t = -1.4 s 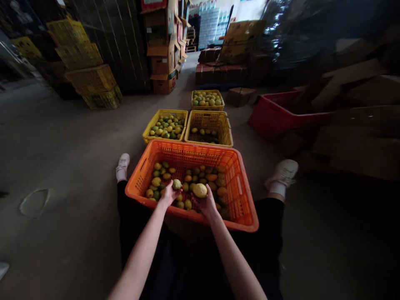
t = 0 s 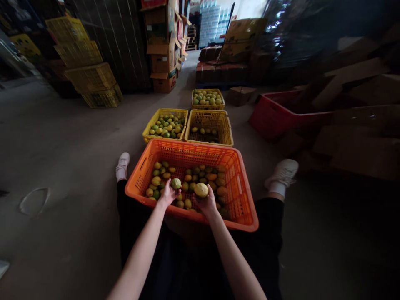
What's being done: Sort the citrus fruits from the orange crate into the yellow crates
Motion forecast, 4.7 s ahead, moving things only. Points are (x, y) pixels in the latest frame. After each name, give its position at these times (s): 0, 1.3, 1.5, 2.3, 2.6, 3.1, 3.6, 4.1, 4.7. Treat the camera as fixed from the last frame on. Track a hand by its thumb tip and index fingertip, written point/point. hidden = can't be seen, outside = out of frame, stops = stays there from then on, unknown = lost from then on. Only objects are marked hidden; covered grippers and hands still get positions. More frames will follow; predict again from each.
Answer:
left hand: (170, 179)/(177, 183) (186, 191)/(182, 181) (186, 192)/(182, 181) (183, 186)/(181, 181) (177, 181)/(180, 181) (173, 179)/(179, 182) stops
right hand: (207, 186)/(198, 188) (193, 195)/(199, 184) (192, 196)/(199, 183) (193, 192)/(199, 186) (195, 188)/(197, 186) (204, 186)/(200, 185) (205, 184)/(201, 186) (206, 186)/(203, 187) (205, 188)/(200, 187)

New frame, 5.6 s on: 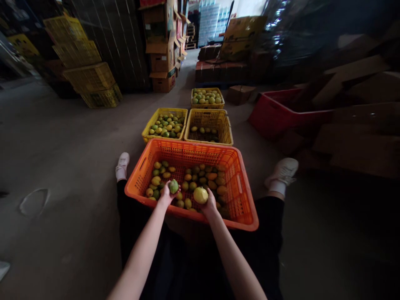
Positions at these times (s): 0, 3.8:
right hand: (206, 187)/(201, 188) (236, 210)/(233, 208)

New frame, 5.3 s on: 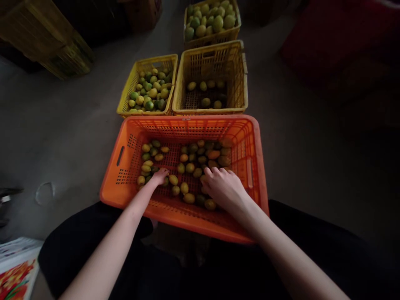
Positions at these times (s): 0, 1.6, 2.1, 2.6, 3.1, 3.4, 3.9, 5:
large yellow-green lemon: hidden (207, 172) (214, 167) (205, 172) (176, 204) (180, 192) (195, 178) (187, 190)
yellow lemon: hidden hidden hidden (182, 176) (153, 175) (149, 177) (155, 175) (142, 178)
right hand: (204, 180)/(207, 177) (200, 176)/(204, 162) (208, 171)/(210, 157) (195, 178)/(197, 162) (172, 190)/(163, 189) (178, 182)/(170, 182) (195, 170)/(194, 164) (186, 171)/(172, 182)

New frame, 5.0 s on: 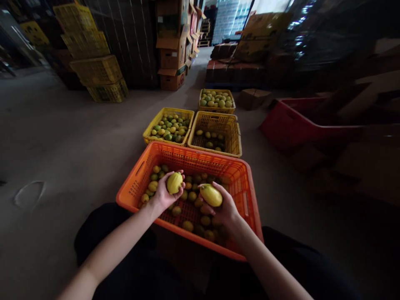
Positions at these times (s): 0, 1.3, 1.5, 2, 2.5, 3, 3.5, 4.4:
large yellow-green lemon: (211, 195) (204, 187) (188, 193) (188, 196) (203, 187) (205, 184) (213, 189) (210, 192)
yellow lemon: (174, 182) (181, 190) (182, 187) (185, 180) (180, 179) (182, 174) (178, 180) (176, 183)
left hand: (174, 174)/(180, 171) (178, 180)/(184, 180) (183, 183)/(187, 183) (186, 179)/(190, 180) (188, 192)/(184, 173) (178, 172)/(185, 170) (175, 173)/(187, 174) (173, 173)/(177, 174)
right hand: (210, 183)/(200, 188) (205, 183)/(201, 175) (186, 196)/(188, 178) (184, 207)/(188, 184) (197, 195)/(205, 177) (207, 188)/(206, 177) (215, 181)/(207, 181) (212, 180)/(209, 182)

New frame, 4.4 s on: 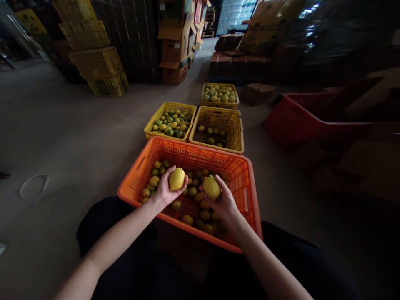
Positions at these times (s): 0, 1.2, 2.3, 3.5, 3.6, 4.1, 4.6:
large yellow-green lemon: (211, 187) (210, 191) (223, 183) (215, 188) (215, 190) (214, 190) (212, 191)
left hand: (175, 168)/(178, 169) (173, 173)/(180, 173) (175, 166)/(181, 166) (179, 176)/(185, 175) (178, 177)/(184, 176) (175, 170)/(181, 174) (174, 168)/(181, 170)
right hand: (213, 176)/(210, 178) (211, 184)/(210, 184) (225, 177)/(221, 176) (218, 179)/(214, 181) (218, 179)/(214, 181) unknown

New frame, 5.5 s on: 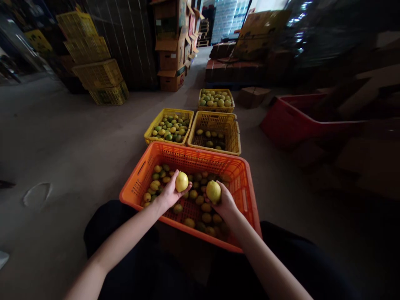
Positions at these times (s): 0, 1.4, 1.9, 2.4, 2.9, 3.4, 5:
large yellow-green lemon: (213, 191) (204, 191) (203, 190) (203, 189) (205, 182) (205, 181) hidden
yellow lemon: (181, 181) (178, 185) (179, 182) (184, 184) (185, 176) (188, 178) (154, 171)
left hand: (179, 171)/(182, 175) (177, 178)/(182, 182) (177, 176)/(184, 180) (180, 177)/(188, 184) (187, 179)/(183, 170) (191, 191)/(187, 172) (151, 162)/(151, 164)
right hand: (214, 181)/(211, 183) (205, 185)/(200, 187) (205, 184)/(199, 188) (205, 183)/(198, 187) (202, 183)/(208, 178) (201, 188)/(211, 177) unknown

